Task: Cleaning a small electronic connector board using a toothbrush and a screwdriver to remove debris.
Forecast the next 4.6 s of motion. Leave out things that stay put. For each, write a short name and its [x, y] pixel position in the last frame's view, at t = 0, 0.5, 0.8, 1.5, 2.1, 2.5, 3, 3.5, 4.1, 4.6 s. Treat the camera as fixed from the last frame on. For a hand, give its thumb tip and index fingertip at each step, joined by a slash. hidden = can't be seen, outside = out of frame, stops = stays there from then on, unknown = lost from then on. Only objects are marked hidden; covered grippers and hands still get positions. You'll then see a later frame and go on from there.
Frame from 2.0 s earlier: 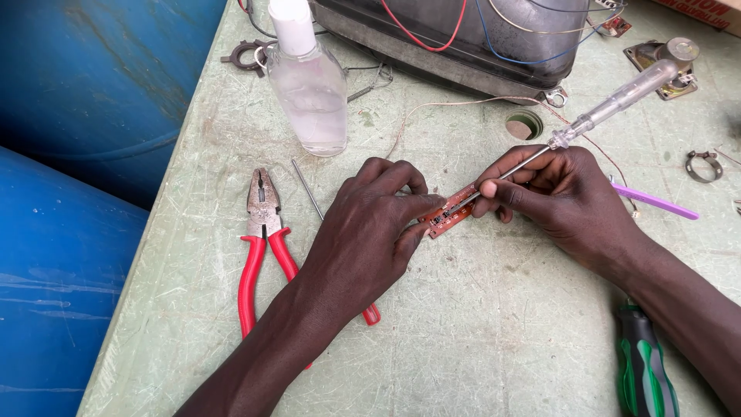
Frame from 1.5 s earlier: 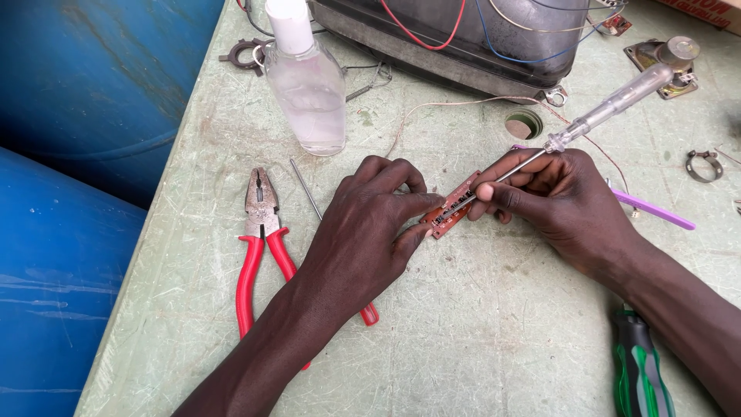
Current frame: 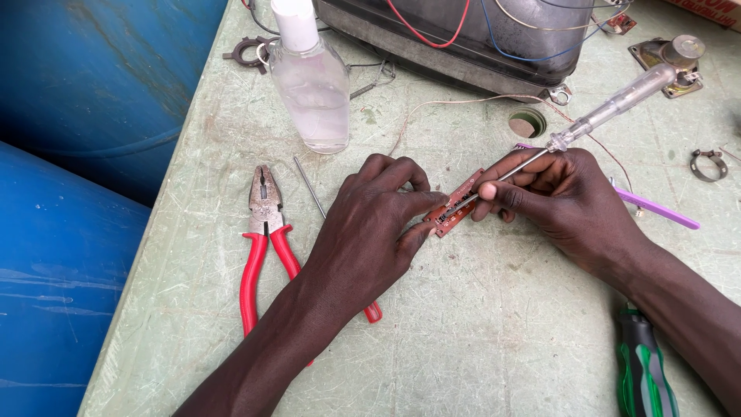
clear-handled tester screwdriver: [560, 141] [561, 141] [578, 130] [578, 130] [578, 130] [577, 135] [561, 145] [562, 144] [586, 129] [588, 128]
left hand: [433, 225]/[451, 207] [429, 225]/[451, 206] [430, 225]/[450, 205] [425, 225]/[446, 196] [427, 225]/[444, 199] [425, 225]/[445, 199] [428, 225]/[445, 202] [426, 225]/[445, 202] [425, 227]/[444, 200] [447, 237]/[455, 199]
right hand: [479, 188]/[470, 193] [480, 188]/[467, 193] [504, 169]/[497, 169] [506, 169]/[500, 169] [506, 172]/[498, 171] [498, 179]/[490, 176] [477, 190]/[467, 192] [479, 191]/[466, 193] [512, 165]/[503, 163] [516, 162]/[503, 163]

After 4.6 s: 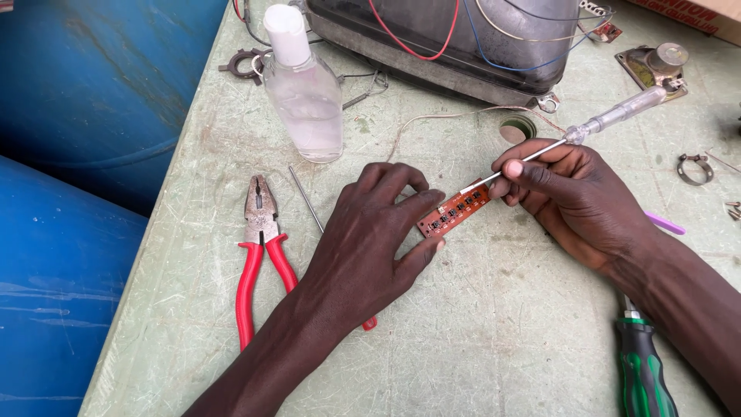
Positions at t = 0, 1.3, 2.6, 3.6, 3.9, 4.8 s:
small brown circuit board with attached wire: [454, 211] [453, 182] [475, 178] [485, 216] [438, 176] [462, 199]
clear-handled tester screwdriver: [574, 136] [601, 172] [622, 186] [639, 200] [581, 220] [609, 185]
left hand: [439, 244]/[446, 206] [414, 208]/[436, 180] [423, 182]/[436, 195] [475, 234]/[484, 220] [443, 195]/[442, 180] [424, 206]/[461, 191]
right hand: [506, 169]/[494, 170] [525, 153]/[502, 155] [538, 171]/[537, 183] [516, 179]/[503, 167] [477, 217]/[475, 220] [511, 173]/[504, 195]

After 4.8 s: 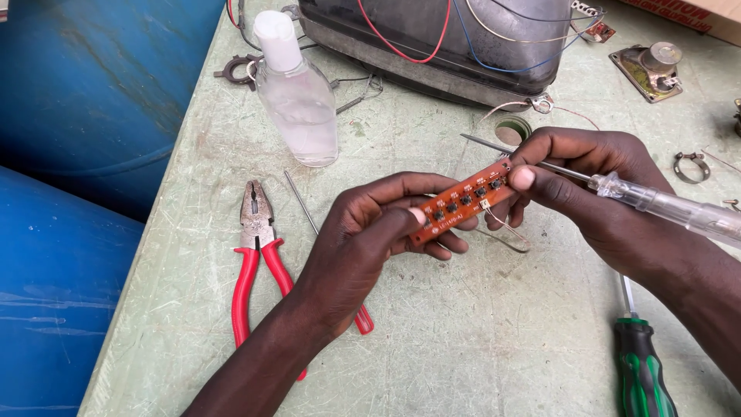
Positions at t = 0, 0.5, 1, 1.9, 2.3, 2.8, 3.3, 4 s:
small brown circuit board with attached wire: [461, 202] [461, 208] [373, 165] [376, 183] [367, 183] [372, 188] [378, 190] [353, 167]
clear-handled tester screwdriver: hidden hidden hidden [643, 254] [483, 248] [581, 376] stops
purple toothbrush: [599, 191] [599, 191] [599, 191] [599, 191] [599, 191] [616, 197] [545, 310] [484, 333]
left hand: [423, 209]/[459, 193] [448, 215]/[477, 206] [363, 175]/[380, 162] [372, 187]/[390, 164] [363, 182]/[378, 172] [371, 187]/[381, 180] [375, 189]/[387, 188] [349, 162]/[361, 155]
right hand: [509, 174]/[503, 197] [502, 185]/[483, 198] [523, 191]/[522, 178] [590, 257]/[596, 259] [517, 258]/[545, 258] [643, 214]/[673, 218] [626, 330]/[599, 331] [478, 326]/[483, 344]

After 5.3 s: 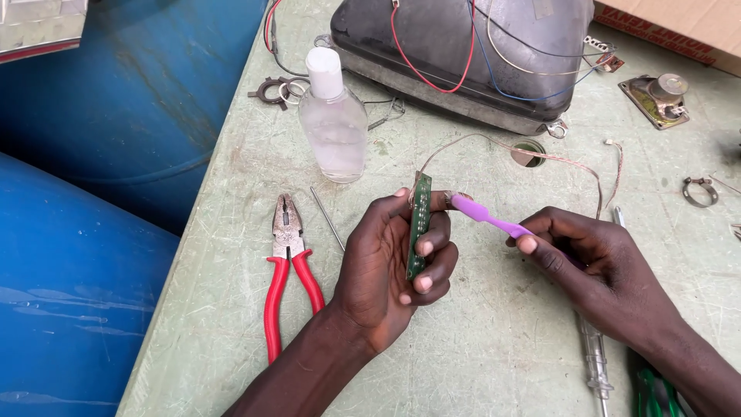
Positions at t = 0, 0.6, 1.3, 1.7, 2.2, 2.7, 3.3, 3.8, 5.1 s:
small brown circuit board with attached wire: [419, 226] [438, 210] [455, 223] [451, 229] [442, 218] [455, 231] [457, 234] [452, 223] [457, 236]
purple toothbrush: [521, 234] [524, 246] [520, 289] [493, 297] [519, 298] [490, 294] [491, 281] [530, 316] [490, 285]
left hand: [409, 195]/[445, 205] [436, 200]/[443, 205] [451, 212]/[470, 200] [454, 212]/[461, 217] [442, 202]/[457, 199] [458, 217]/[471, 210] [461, 219]/[471, 222] [445, 206]/[468, 194] [455, 217]/[470, 233]
right hand: [521, 240]/[519, 261] [538, 251]/[531, 287] [532, 311]/[532, 251] [507, 317]/[504, 259] [526, 319]/[537, 259] [500, 312]/[497, 252] [493, 301]/[495, 240] [540, 334]/[549, 269] [501, 319]/[492, 255]

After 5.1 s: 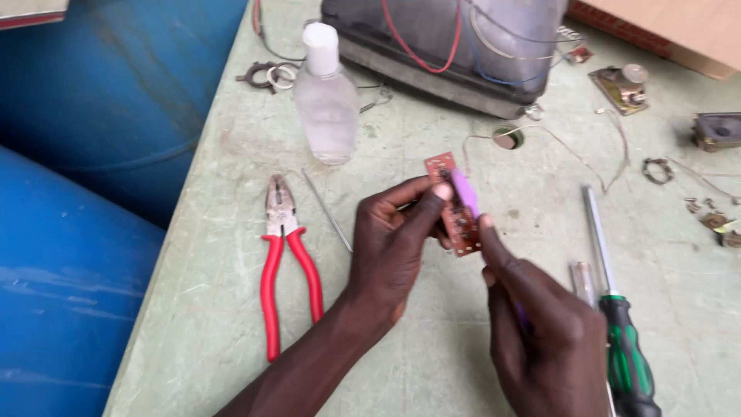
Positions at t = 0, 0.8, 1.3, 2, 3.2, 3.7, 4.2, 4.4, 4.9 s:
small brown circuit board with attached wire: [454, 205] [435, 188] [464, 197] [489, 225] [476, 168] [453, 161] [469, 185] [470, 180] [469, 173]
clear-handled tester screwdriver: [585, 287] [585, 287] [585, 287] [585, 287] [585, 287] [585, 287] [608, 348] [667, 274] [682, 154]
purple toothbrush: [486, 243] [548, 271] [528, 193] [534, 207] [562, 208] [518, 237] stops
left hand: [452, 187]/[465, 203] [428, 173]/[439, 193] [459, 184]/[468, 195] [490, 212]/[507, 198] [455, 203]/[471, 182] [432, 199]/[451, 174] [454, 214]/[471, 194] [458, 213]/[471, 189] [458, 208]/[467, 187]
right hand: [494, 282]/[485, 222] [552, 298]/[559, 241] [494, 226]/[484, 231] [502, 231]/[498, 251] [530, 224]/[527, 259] [619, 209]/[636, 244] [562, 295]/[588, 303] [701, 203]/[672, 215] [680, 132]/[631, 186]

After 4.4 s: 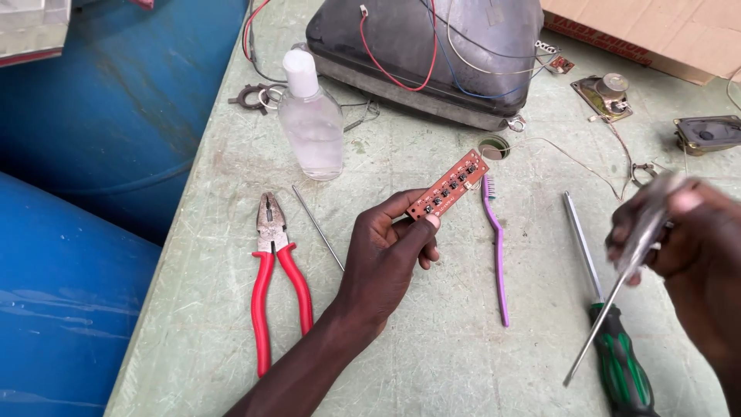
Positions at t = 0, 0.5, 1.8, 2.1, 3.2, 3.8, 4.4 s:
clear-handled tester screwdriver: [626, 269] [609, 150] [550, 238] [546, 244] [547, 242] [548, 240] [548, 236]
right hand: [672, 202]/[646, 214] [642, 134]/[599, 187] [513, 261]/[503, 247] [516, 267]/[505, 257] [511, 258]/[506, 255] [513, 256]/[507, 252] [517, 244]/[509, 239]

